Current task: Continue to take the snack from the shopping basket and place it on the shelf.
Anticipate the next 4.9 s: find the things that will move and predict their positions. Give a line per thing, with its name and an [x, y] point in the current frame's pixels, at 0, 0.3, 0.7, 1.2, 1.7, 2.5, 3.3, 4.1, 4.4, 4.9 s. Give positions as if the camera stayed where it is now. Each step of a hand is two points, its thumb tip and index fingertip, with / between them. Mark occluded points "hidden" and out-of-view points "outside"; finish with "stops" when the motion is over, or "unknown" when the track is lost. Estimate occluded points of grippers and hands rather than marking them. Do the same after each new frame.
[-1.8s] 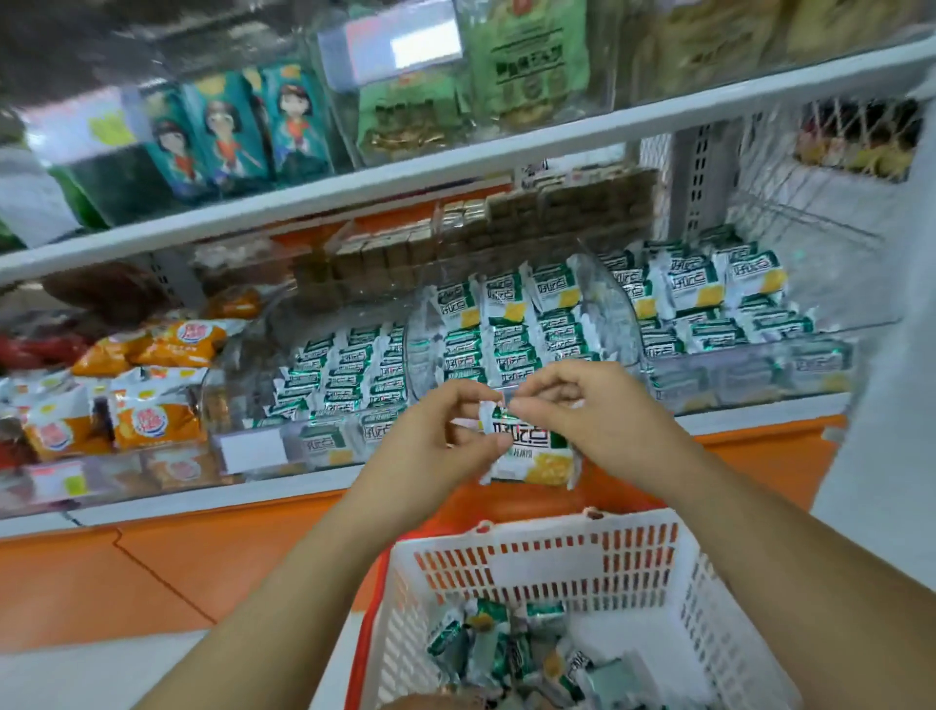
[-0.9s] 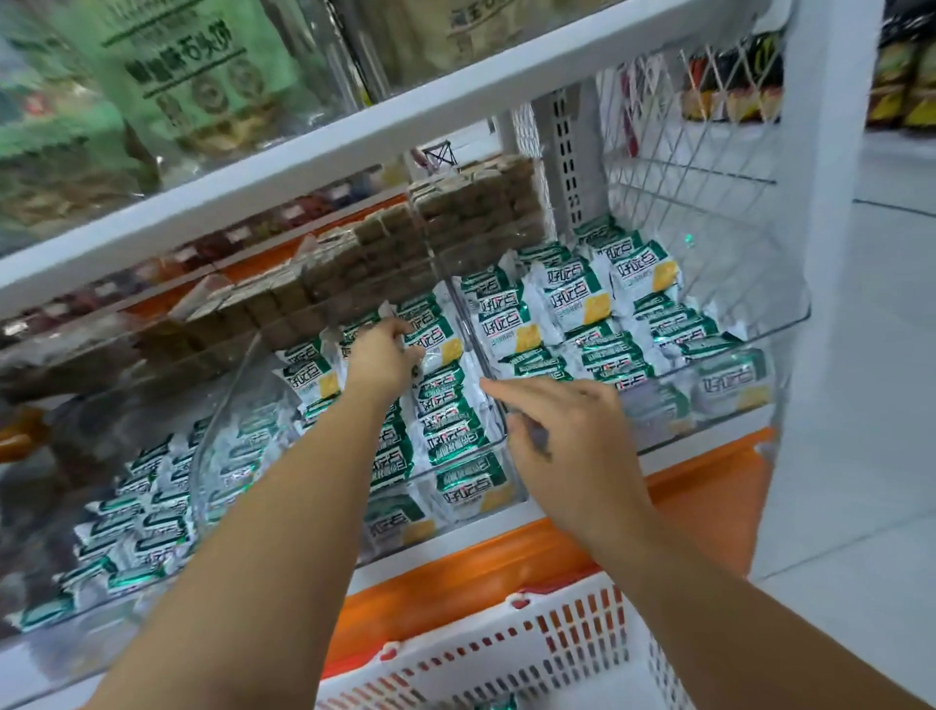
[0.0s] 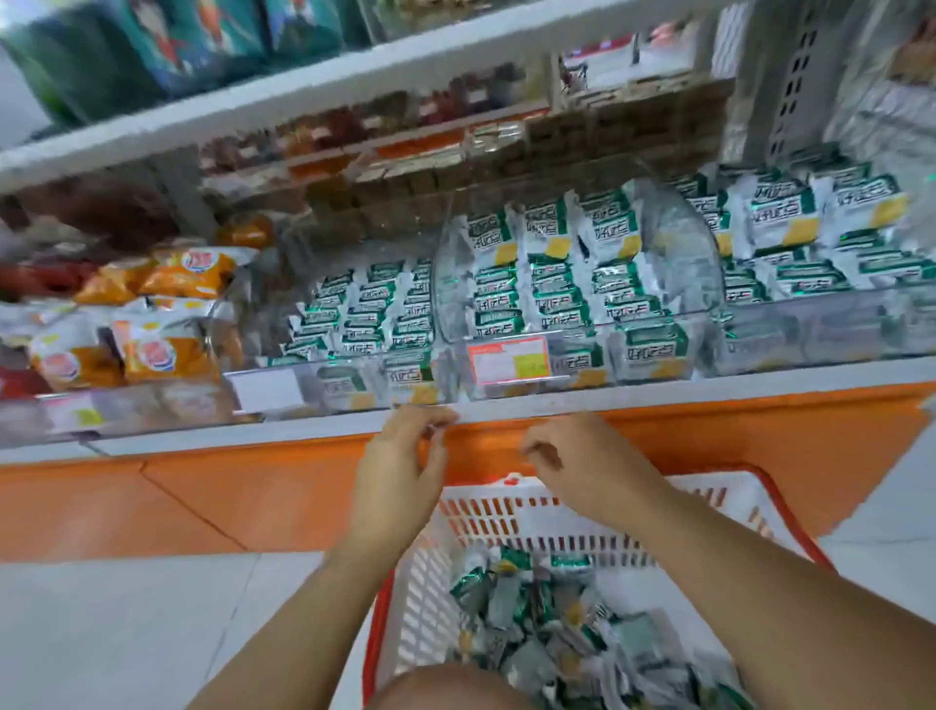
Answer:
green and white cracker packet: hidden hidden [467, 579] [446, 568] [493, 458] [554, 241] stops
left hand: [439, 431]/[457, 417] [411, 540]/[419, 517] [403, 542]/[418, 528] [404, 545]/[417, 530] [466, 431]/[463, 388] [541, 234]/[541, 219] [544, 247]/[552, 213] [527, 233]/[542, 210] [412, 449]/[428, 432] [404, 559]/[421, 533]
right hand: [529, 445]/[508, 445] [511, 542]/[507, 545] [476, 584]/[466, 542] [450, 561]/[467, 557] [504, 438]/[503, 405] [664, 301]/[652, 291] [662, 302]/[648, 308] [614, 326]/[597, 320] [506, 479]/[495, 476] [507, 624]/[507, 607]

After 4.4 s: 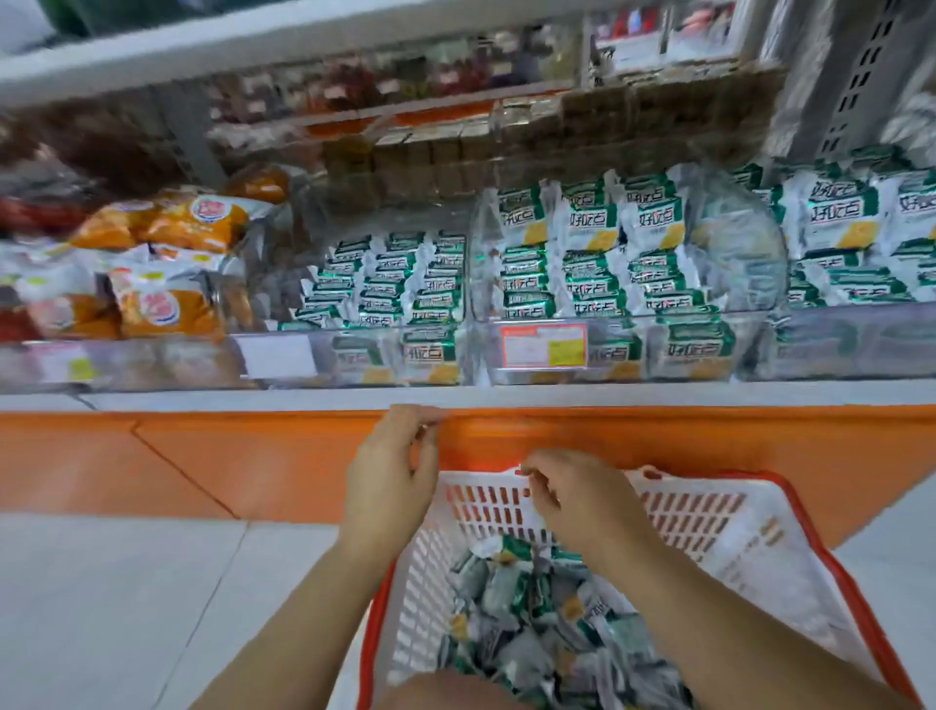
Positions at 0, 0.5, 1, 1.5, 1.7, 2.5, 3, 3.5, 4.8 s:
green and white cracker packet: [505, 590] [494, 589] [491, 598] [494, 487] [518, 391] [509, 222] stops
left hand: [431, 431]/[447, 415] [406, 543]/[425, 518] [407, 544]/[424, 521] [459, 419]/[465, 397] [523, 372]/[510, 326] [463, 285]/[459, 251] [458, 290]/[456, 253] [467, 297]/[485, 275] [453, 503]/[461, 482]
right hand: [526, 471]/[513, 467] [505, 615]/[505, 597] [523, 580]/[491, 581] [516, 443]/[554, 458] [536, 355]/[583, 375] [518, 221]/[515, 184] [520, 226]/[511, 205] [528, 313]/[514, 309] [500, 553]/[511, 555]

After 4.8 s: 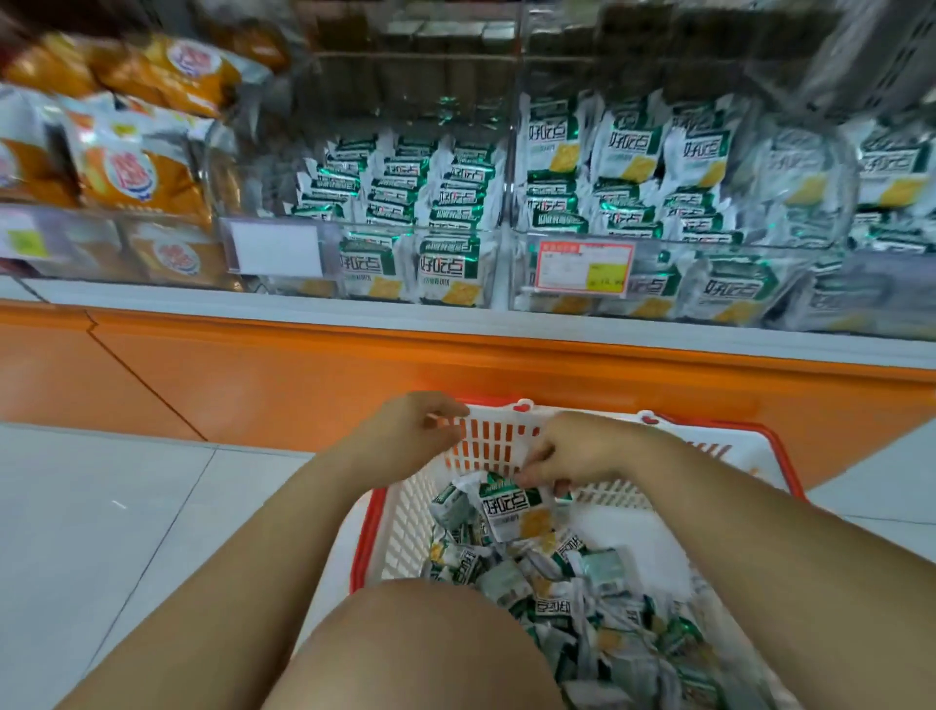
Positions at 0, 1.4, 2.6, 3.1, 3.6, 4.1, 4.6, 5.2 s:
green and white cracker packet: [512, 509] [549, 170] stops
green and white cracker packet: hidden hidden hidden [538, 475] [709, 307] [675, 143] [613, 150] [623, 153]
left hand: [463, 426]/[470, 407] [509, 219]/[525, 180] [433, 475]/[442, 474] [494, 457]/[505, 417] [708, 282]/[708, 246] [537, 199]/[543, 155] [538, 205]/[545, 165] [536, 184]/[552, 163]
right hand: [508, 479]/[515, 483] [572, 162]/[564, 134] [525, 592]/[485, 551] [546, 449]/[555, 481] [713, 280]/[697, 228] [676, 139]/[685, 104] [645, 147]/[630, 110] [651, 183]/[611, 158]

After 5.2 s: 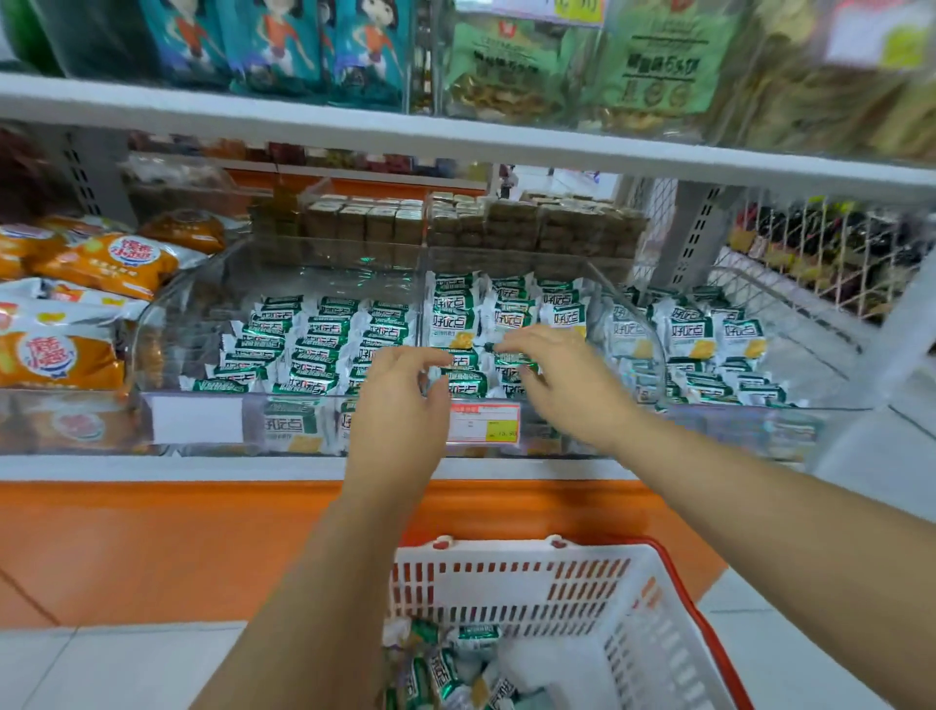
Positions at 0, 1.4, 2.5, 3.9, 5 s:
green and white cracker packet: hidden [537, 705] [607, 410] [559, 325] [569, 330]
left hand: [439, 369]/[451, 351] outside [587, 410]/[587, 375] [463, 392]/[467, 362] [346, 608]/[365, 589]
right hand: [527, 361]/[497, 340] outside/[529, 677] [608, 414]/[605, 381] [593, 340]/[555, 333] [465, 648]/[459, 651]

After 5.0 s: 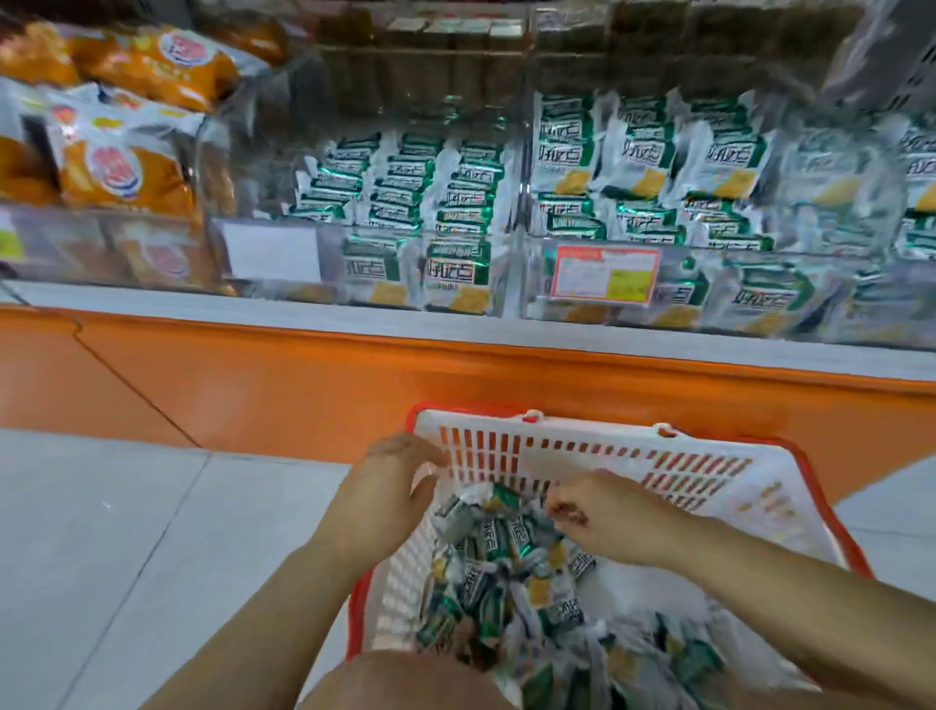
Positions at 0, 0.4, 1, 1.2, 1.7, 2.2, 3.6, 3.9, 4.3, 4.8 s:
green and white cracker packet: [553, 597] [545, 598] [511, 530] [486, 436] [460, 184] [426, 95] [480, 127] stops
left hand: [431, 465]/[450, 450] [431, 490]/[445, 485] [413, 495]/[434, 481] [423, 448]/[436, 419] [423, 216]/[408, 156] [416, 94]/[401, 73] [389, 356]/[413, 345] [409, 454]/[434, 430] [421, 466]/[443, 462] [406, 454]/[425, 441]
right hand: [550, 518]/[543, 520] [555, 610]/[541, 567] [511, 533]/[500, 469] [484, 441]/[484, 380] [532, 211]/[520, 180] [504, 96]/[506, 72] [485, 385]/[479, 386] [502, 490]/[497, 489] [492, 531]/[476, 509] [474, 468]/[470, 462]

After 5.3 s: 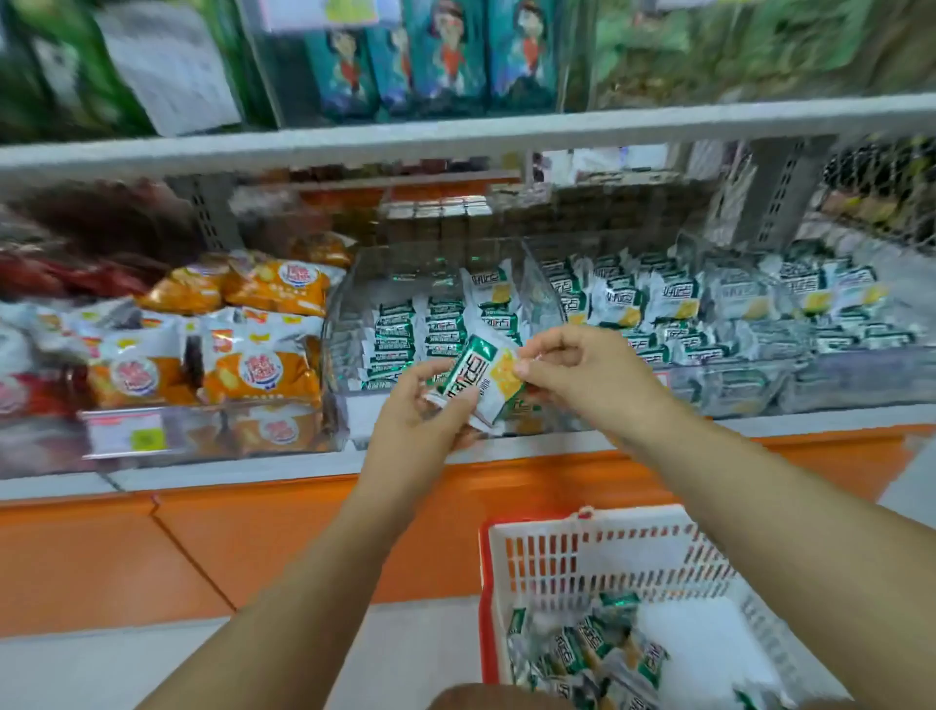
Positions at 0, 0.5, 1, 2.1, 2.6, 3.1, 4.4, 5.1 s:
green and white cracker packet: [483, 378] [430, 287] [441, 287] [445, 290] [445, 290] [445, 290] [445, 290] hidden
green and white cracker packet: [616, 605] hidden hidden hidden [612, 598] [612, 599] [572, 463] [416, 288]
left hand: [473, 387]/[461, 362] [426, 285]/[416, 266] [438, 291]/[430, 263] [509, 585]/[519, 548] [509, 580]/[519, 583] [512, 582]/[518, 585] [562, 432]/[567, 434] [334, 327]/[323, 296]
right hand: [510, 365]/[517, 361] [540, 305]/[529, 280] [541, 303]/[525, 279] [615, 598]/[614, 604] [618, 618]/[605, 609] [640, 633]/[609, 597] [656, 485]/[615, 495] [426, 295]/[429, 271]

